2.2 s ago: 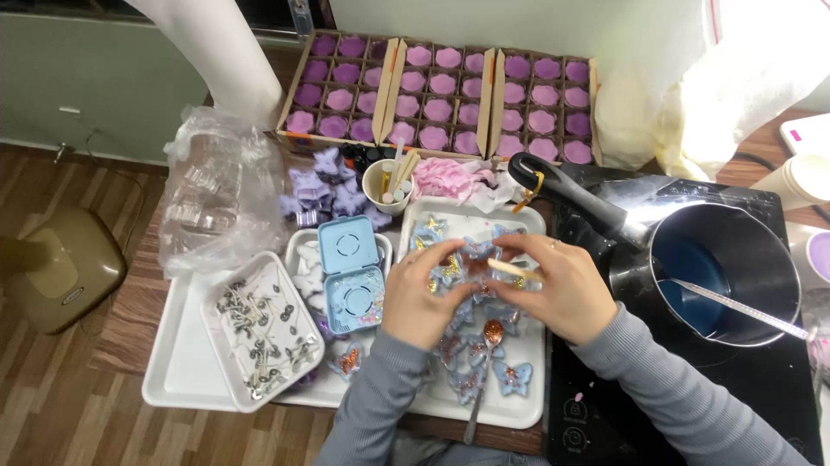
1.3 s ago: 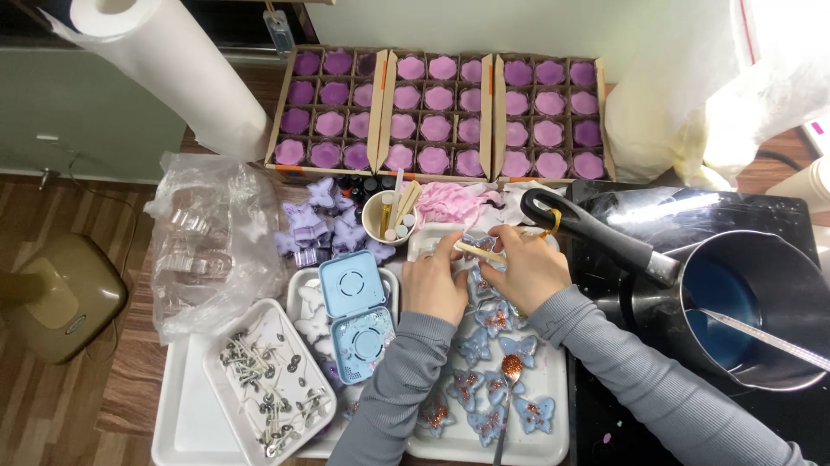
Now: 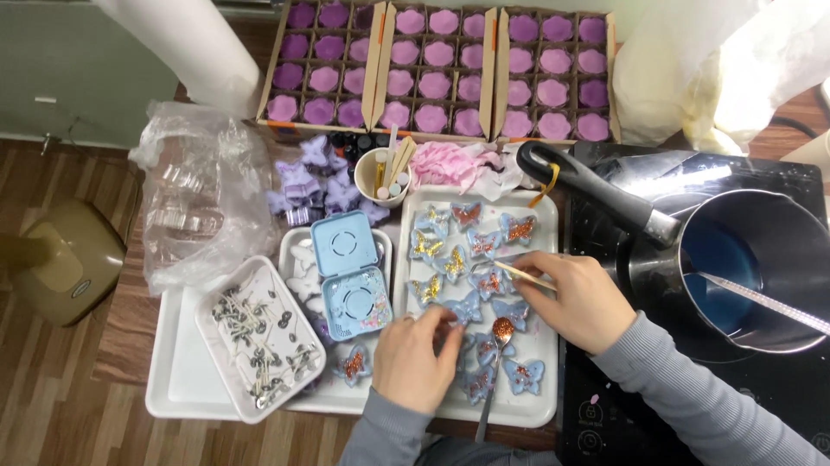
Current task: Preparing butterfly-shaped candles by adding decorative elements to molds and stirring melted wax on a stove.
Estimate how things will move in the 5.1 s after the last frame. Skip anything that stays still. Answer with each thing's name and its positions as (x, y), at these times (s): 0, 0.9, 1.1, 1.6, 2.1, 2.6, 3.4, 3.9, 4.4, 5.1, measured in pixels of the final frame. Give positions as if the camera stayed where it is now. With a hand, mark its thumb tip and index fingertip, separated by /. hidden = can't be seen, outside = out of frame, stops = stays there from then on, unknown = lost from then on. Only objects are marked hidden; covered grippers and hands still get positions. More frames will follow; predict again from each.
wooden stick: (523, 274) (490, 317) (485, 317) (484, 315) (485, 314) (544, 332) (693, 414) (649, 417) (614, 391) (618, 400)
small metal spoon with copper glitter: (494, 366) (494, 366) (494, 366) (487, 361) (479, 363) (511, 394) (595, 426) (600, 409) (596, 397) (599, 399)
blue butterfly candle: (510, 312) hidden hidden hidden hidden (546, 331) (623, 369) stops
left hand: (459, 330)/(453, 322) (489, 380)/(461, 385) (491, 386)/(461, 384) (492, 382)/(469, 390) (487, 380)/(476, 390) (520, 422)/(503, 428) (598, 447)/(592, 454) (598, 431)/(589, 438) (593, 420)/(587, 427) (594, 424)/(588, 430)
right hand: (519, 286)/(515, 268) (509, 335)/(505, 298) (506, 332)/(507, 301) (507, 334)/(506, 300) (508, 335)/(506, 299) (553, 357)/(554, 313) (682, 419)/(693, 379) (671, 441)/(658, 422) (651, 419)/(645, 388) (653, 425)/(653, 395)

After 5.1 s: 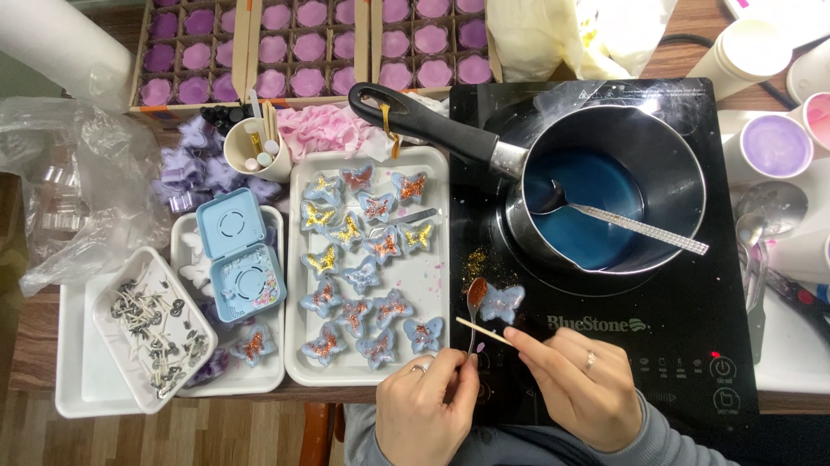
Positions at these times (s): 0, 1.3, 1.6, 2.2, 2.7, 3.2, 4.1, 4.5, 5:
wooden stick: (484, 331) (479, 338) (477, 340) (485, 344) (499, 347) (507, 342) (498, 357) (497, 360) (494, 364)
small metal spoon with copper glitter: (472, 334) (473, 342) (467, 341) (477, 341) (489, 342) (498, 338) (492, 352) (492, 355) (490, 359)
left hand: (470, 359)/(462, 366) (470, 370)/(460, 379) (464, 365)/(454, 377) (471, 371)/(463, 380) (484, 373)/(474, 383) (493, 363)/(483, 374) (488, 381)/(476, 394) (486, 386)/(475, 399) (484, 392)/(473, 405)
right hand: (521, 351)/(510, 321) (520, 358)/(508, 329) (517, 360)/(506, 333) (525, 361)/(512, 334) (539, 365)/(529, 338) (548, 362)/(537, 335) (538, 376)/(527, 349) (540, 383)/(527, 353) (538, 387)/(524, 357)

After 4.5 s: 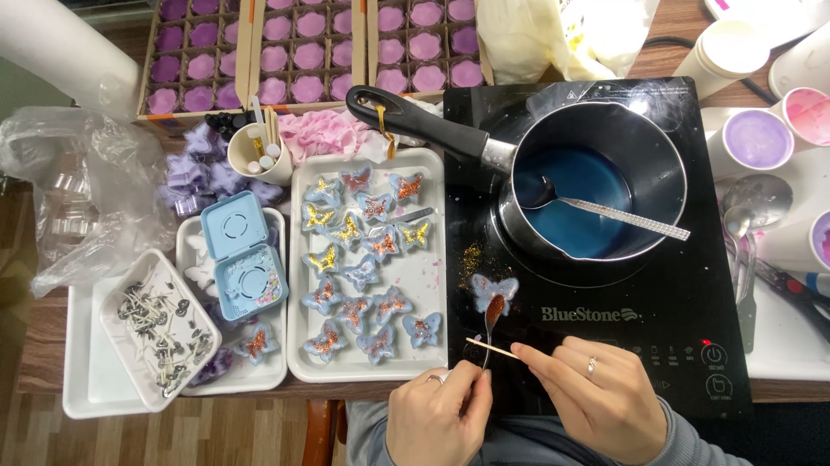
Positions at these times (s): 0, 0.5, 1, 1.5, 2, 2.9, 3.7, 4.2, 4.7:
wooden stick: (493, 348) (490, 352) (488, 355) (479, 352) (477, 359) (478, 341) (488, 344) (493, 342) (492, 349)
small metal spoon with copper glitter: (489, 344) (486, 349) (484, 352) (476, 347) (471, 349) (470, 333) (479, 336) stops
left hand: (483, 375)/(472, 387) (482, 382)/(471, 394) (478, 383)/(467, 396) (472, 375)/(462, 385) (467, 379)/(457, 391) (468, 362)/(459, 370) (476, 365)/(465, 378) (481, 365)/(468, 377) (480, 367)/(467, 386)
right hand: (535, 370)/(521, 341) (533, 374)/(519, 345) (529, 375)/(514, 346) (519, 367)/(504, 342) (516, 375)/(502, 348) (519, 359)/(504, 332) (530, 363)/(516, 335) (536, 361)/(522, 333) (534, 368)/(522, 340)

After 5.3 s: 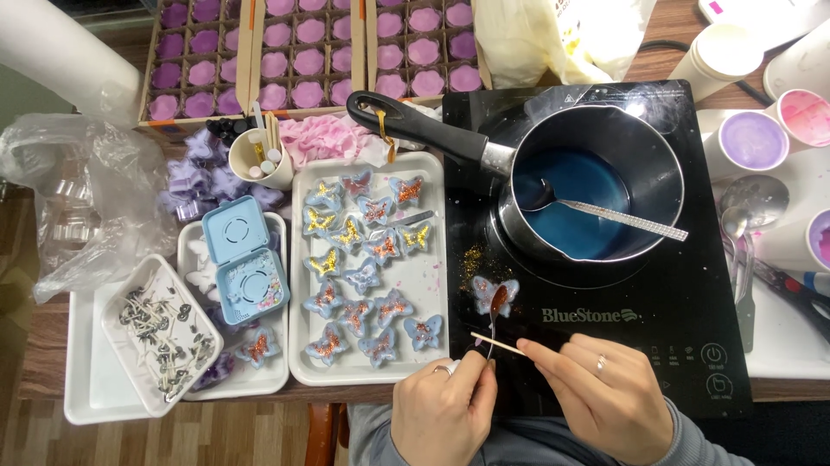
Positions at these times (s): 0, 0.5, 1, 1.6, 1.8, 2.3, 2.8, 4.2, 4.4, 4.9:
wooden stick: (498, 344) (494, 352) (484, 348) (481, 352) (480, 354) (484, 355) (487, 352) (487, 355) (502, 352) (508, 318)
small metal spoon with copper glitter: (493, 335) (490, 342) (479, 337) (476, 338) (474, 340) (478, 341) (477, 337) stops
left hand: (487, 365)/(474, 378) (484, 371)/(469, 390) (476, 367)/(462, 383) (473, 365)/(461, 378) (471, 369)/(460, 382) (474, 373)/(461, 390) (474, 367)/(463, 378) (470, 369)/(459, 380) (474, 364)/(457, 382) (470, 362)/(462, 377)
right hand: (540, 360)/(526, 335) (536, 368)/(522, 341) (523, 367)/(511, 340) (522, 370)/(511, 345) (521, 373)/(509, 348) (525, 374)/(512, 348) (527, 371)/(515, 346) (529, 373)/(516, 348) (544, 371)/(533, 345) (563, 321)/(557, 292)

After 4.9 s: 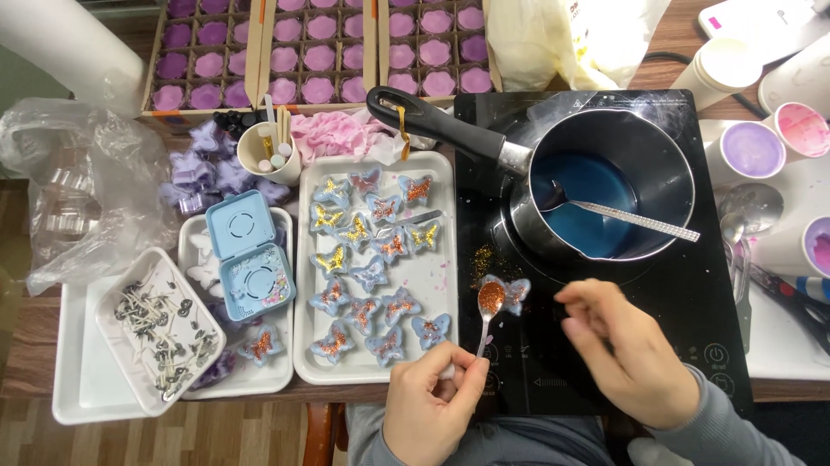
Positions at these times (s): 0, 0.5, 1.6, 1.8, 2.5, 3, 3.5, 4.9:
wooden stick: (518, 320) (522, 292) (412, 263) (406, 266) (402, 274) (382, 279) (363, 262) (488, 292)
small metal spoon with copper glitter: (484, 335) (467, 334) (364, 318) (361, 315) (352, 310) (350, 313) (336, 313) (424, 326)
blue butterfly candle: (508, 294) (501, 293) (412, 263) (405, 259) (410, 263) stops
blue butterfly candle: (370, 273) (370, 273) (370, 273) (370, 273) (370, 273) (370, 273) (368, 271) (468, 296)
small white-capped vial: (447, 371) (428, 367) (338, 364) (336, 360) (326, 356) (325, 359) (313, 357) (388, 369)
left hand: (480, 362)/(472, 377) (462, 360)/(454, 377) (366, 345)/(366, 358) (364, 340)/(362, 355) (354, 337)/(352, 350) (351, 340)/(350, 355) (339, 337)/(339, 352) (422, 357)/(415, 372)
right hand: (573, 323)/(567, 295) (511, 321)/(514, 267) (413, 286)/(411, 245) (409, 280)/(406, 242) (414, 282)/(403, 248) (394, 285)/(375, 255) (375, 281)/(358, 248) (475, 320)/(475, 273)

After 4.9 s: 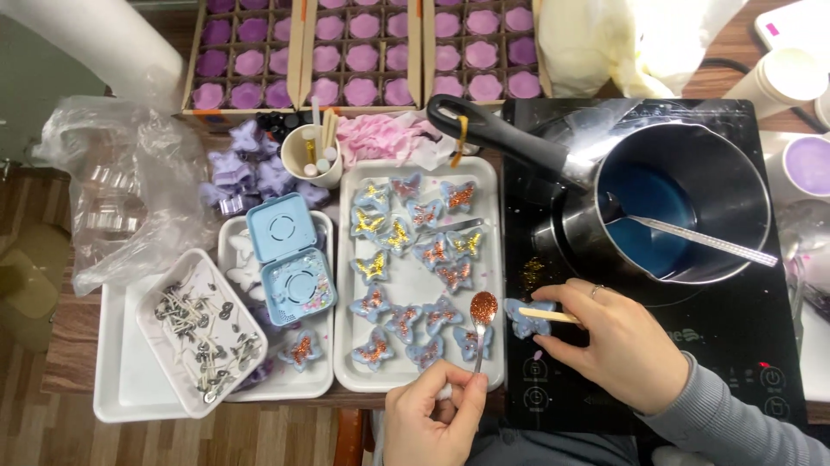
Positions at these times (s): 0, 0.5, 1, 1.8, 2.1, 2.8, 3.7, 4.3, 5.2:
wooden stick: (549, 315) (570, 321) (610, 346) (548, 353) (547, 364) (554, 373) (562, 372) (559, 379) (556, 386)
small metal spoon with copper glitter: (480, 347) (514, 352) (528, 354) (537, 360) (537, 358) (549, 360) (552, 363) (549, 365) (546, 373)
blue butterfly candle: (529, 318) (553, 319) (556, 326) stops
small white-capped vial: (444, 391) (477, 389) hidden hidden hidden hidden hidden hidden hidden
left hand: (479, 380)/(471, 395) (513, 380)/(504, 397) (527, 382)/(513, 391) (533, 388)/(522, 393) (531, 388)/(520, 395) (543, 389)/(532, 397) (549, 389)/(537, 396) (546, 394)/(533, 404) (542, 404)/(527, 414)
right hand: (534, 343)/(533, 293) (558, 349)/(556, 285) (613, 363)/(608, 348) (586, 380)/(579, 344) (585, 387)/(579, 355) (591, 396)/(585, 366) (600, 399)/(594, 368) (598, 404)/(592, 375) (598, 409)/(586, 380)

